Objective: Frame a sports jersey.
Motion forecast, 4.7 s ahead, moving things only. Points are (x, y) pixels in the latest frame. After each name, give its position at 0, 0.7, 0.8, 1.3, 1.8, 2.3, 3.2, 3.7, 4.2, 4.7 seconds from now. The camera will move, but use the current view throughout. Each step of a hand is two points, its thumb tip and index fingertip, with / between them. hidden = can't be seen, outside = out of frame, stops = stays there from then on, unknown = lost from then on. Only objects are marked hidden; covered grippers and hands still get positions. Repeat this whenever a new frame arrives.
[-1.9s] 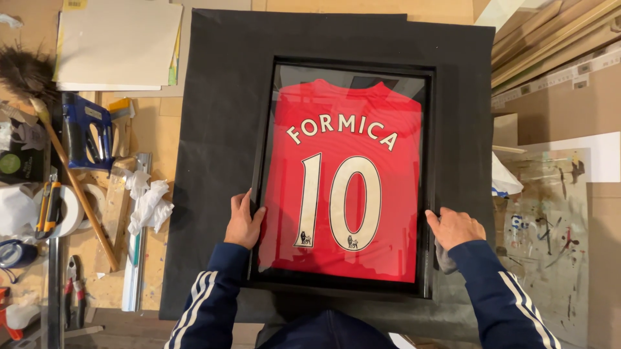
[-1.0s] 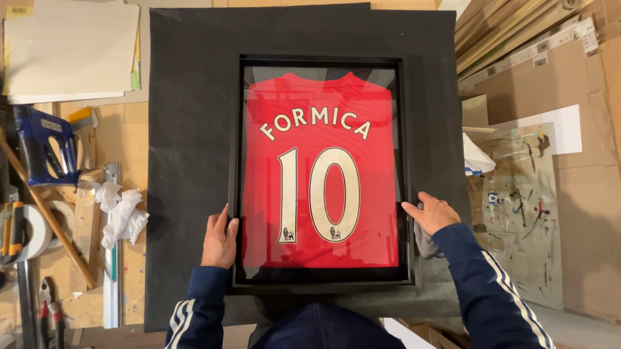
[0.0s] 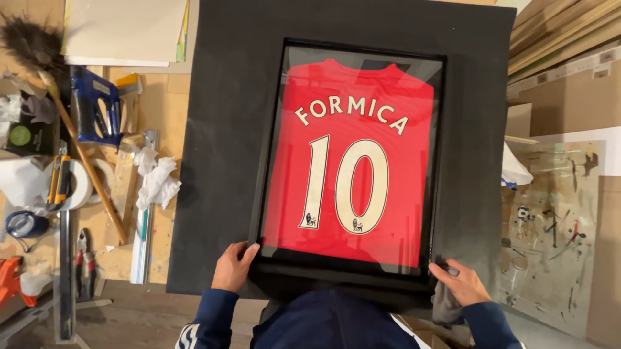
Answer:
black picture frame: (350, 165) (351, 167) (352, 167) (344, 169) (346, 202) (338, 210) (339, 220) stops
red jersey mounted on a backing board: (350, 163) (350, 163) (350, 163) (345, 169) (349, 211) (345, 239) stops
gray cleaning cloth: (444, 302) (429, 313) (428, 314) (420, 318) outside outside outside outside outside outside
left hand: (255, 246)/(246, 243) (253, 256)/(252, 253) (252, 256)/(251, 253) (247, 266)/(244, 262) (244, 308)/(245, 302) (236, 321)/(238, 320) (242, 318)/(243, 317) (242, 318)/(243, 315) (241, 320)/(243, 318) (241, 324)/(243, 320)
right hand: (435, 272)/(439, 264) (431, 284)/(437, 285) (433, 290)/(432, 286) (435, 310)/(422, 289) (434, 338)/(431, 336) (433, 345)/(428, 338) (435, 332)/(433, 329) (437, 332)/(434, 332) stops

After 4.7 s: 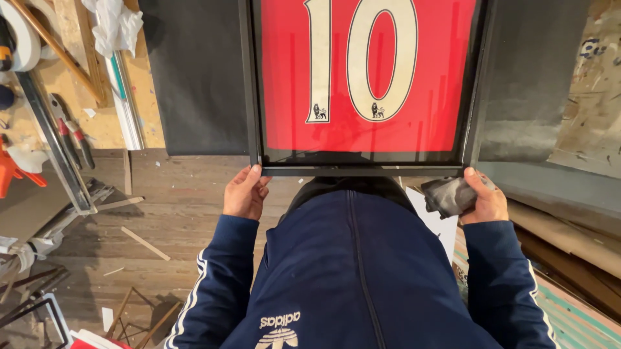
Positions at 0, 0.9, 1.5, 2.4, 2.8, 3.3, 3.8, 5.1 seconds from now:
black picture frame: (364, 41) (366, 39) (365, 49) (371, 32) (372, 33) (374, 42) (378, 44) (445, 35)
gray cleaning cloth: (448, 196) (449, 192) (447, 197) (448, 207) (447, 211) (449, 216) (453, 221) (477, 283)
left hand: (256, 167)/(258, 165) (256, 168)/(259, 165) (256, 171)/(255, 168) (259, 176)/(260, 172) (261, 179)/(262, 175) (262, 183)/(262, 179) (262, 188)/(262, 183) (228, 247)/(224, 220)
right hand: (471, 169)/(465, 170) (474, 169)/(467, 165) (472, 174)/(467, 172) (476, 183)/(469, 182) (475, 188)/(470, 186) (476, 194)/(470, 192) (482, 201)/(476, 198) (505, 274)/(513, 246)

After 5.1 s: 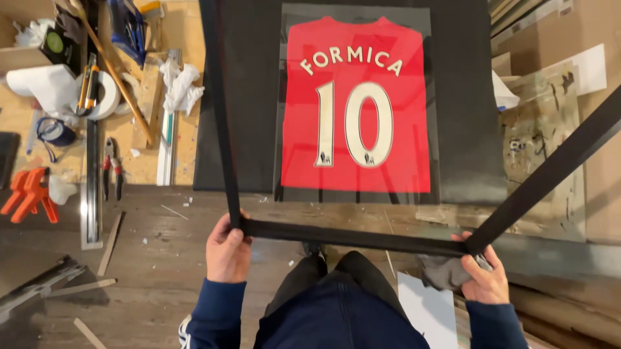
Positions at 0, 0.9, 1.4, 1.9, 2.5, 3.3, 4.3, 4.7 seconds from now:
black picture frame: (388, 82) (234, 214) (264, 325) (352, 207) (368, 137) (364, 106) stops
gray cleaning cloth: (445, 271) outside outside outside (492, 279) (468, 233) stops
left hand: (241, 231)/(239, 212) (93, 331)/outside (111, 296)/(93, 303) unknown
right hand: (463, 257)/(465, 235) outside/(448, 348) outside/(499, 346) (512, 344)/(510, 327) (475, 232)/(473, 212) (451, 199)/(451, 187) (447, 195)/(446, 188) (448, 194)/(447, 188)

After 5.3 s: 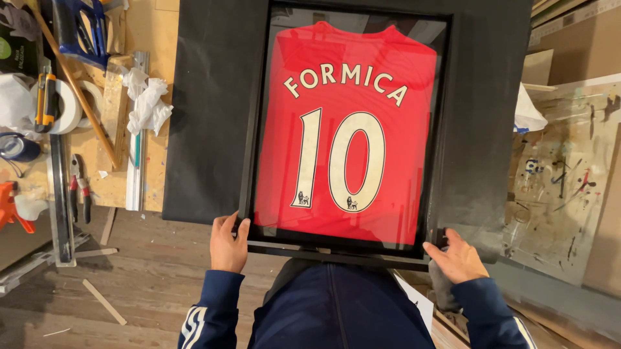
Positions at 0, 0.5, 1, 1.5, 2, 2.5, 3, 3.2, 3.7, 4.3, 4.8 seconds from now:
black picture frame: (347, 132) (346, 121) (351, 114) (350, 115) (352, 113) (353, 111) stops
gray cleaning cloth: (441, 284) (432, 290) (420, 278) (418, 276) (417, 274) (413, 272) (413, 272) (412, 271) stops
left hand: (246, 219)/(237, 211) (246, 230)/(242, 228) (241, 224)/(243, 225) (242, 223)/(243, 224) (241, 222)/(240, 223) (242, 221)/(242, 223) (242, 219)/(246, 220) (244, 217)/(251, 215) (251, 221)/(254, 220) (251, 220)/(254, 220) (273, 221)/(281, 226)
right hand: (428, 243)/(438, 239) (426, 248)/(438, 252) (428, 242)/(425, 243) (429, 241)/(428, 244) (428, 240)/(422, 246) (430, 237)/(424, 243) (431, 237)/(422, 243) (430, 236)/(421, 241) (430, 234)/(423, 239) (430, 233)/(419, 243) (431, 232)/(418, 242)

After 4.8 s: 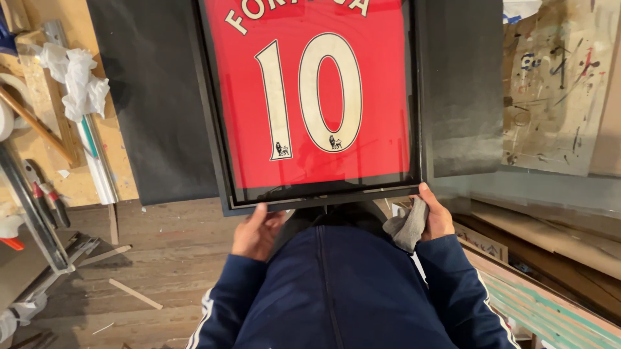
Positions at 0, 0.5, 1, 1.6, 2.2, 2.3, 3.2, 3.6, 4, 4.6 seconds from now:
black picture frame: (312, 67) (308, 71) (304, 72) (311, 76) (315, 95) (315, 95) (315, 95) (327, 93) (323, 88) (330, 136)
red jersey mounted on a backing board: (309, 66) (309, 66) (309, 66) (309, 66) (309, 66) (309, 66) (309, 66) (325, 94) (321, 91) (329, 136)
gray cleaning cloth: (408, 225) (408, 226) (411, 222) (413, 227) (433, 259) (423, 252) (123, 186) (130, 178) stops
left hand: (257, 206)/(268, 208) (284, 203)/(293, 201) (286, 198)/(295, 196) (239, 207)/(243, 205) (270, 255)/(275, 253) (278, 257)/(284, 251) (151, 210)/(134, 207) (236, 230)/(242, 225) (239, 227)/(241, 224) (242, 259)/(246, 256)
right hand: (426, 186)/(413, 198) (423, 188)/(412, 198) (423, 183)/(414, 192) (427, 190)/(423, 193) (441, 221)/(429, 222) (437, 217)/(426, 216) (441, 187)/(427, 184) (442, 216)/(437, 223) (442, 211)/(430, 208) (443, 250)/(436, 248)

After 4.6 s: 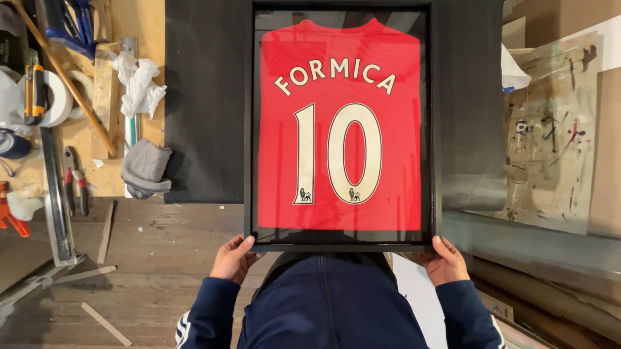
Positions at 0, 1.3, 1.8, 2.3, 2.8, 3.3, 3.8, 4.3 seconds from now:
black picture frame: (342, 126) (347, 122) (342, 129) (340, 115) (343, 80) (344, 59) (360, 44) outside
red jersey mounted on a backing board: (340, 127) (346, 123) (340, 127) (338, 115) (341, 84) (342, 63) (359, 47) outside
left hand: (249, 238)/(252, 236) (246, 156)/(250, 155) (244, 136)/(247, 136) (243, 108)/(246, 116) (252, 67)/(255, 78) (247, 37)/(257, 57) (233, 24)/(251, 44) outside/(206, 17)
right hand: (440, 237)/(433, 236) (458, 153)/(445, 156) (447, 132)/(437, 137) (446, 108)/(433, 115) (447, 68)/(432, 82) (456, 31)/(437, 42) (489, 6)/(477, 40) outside

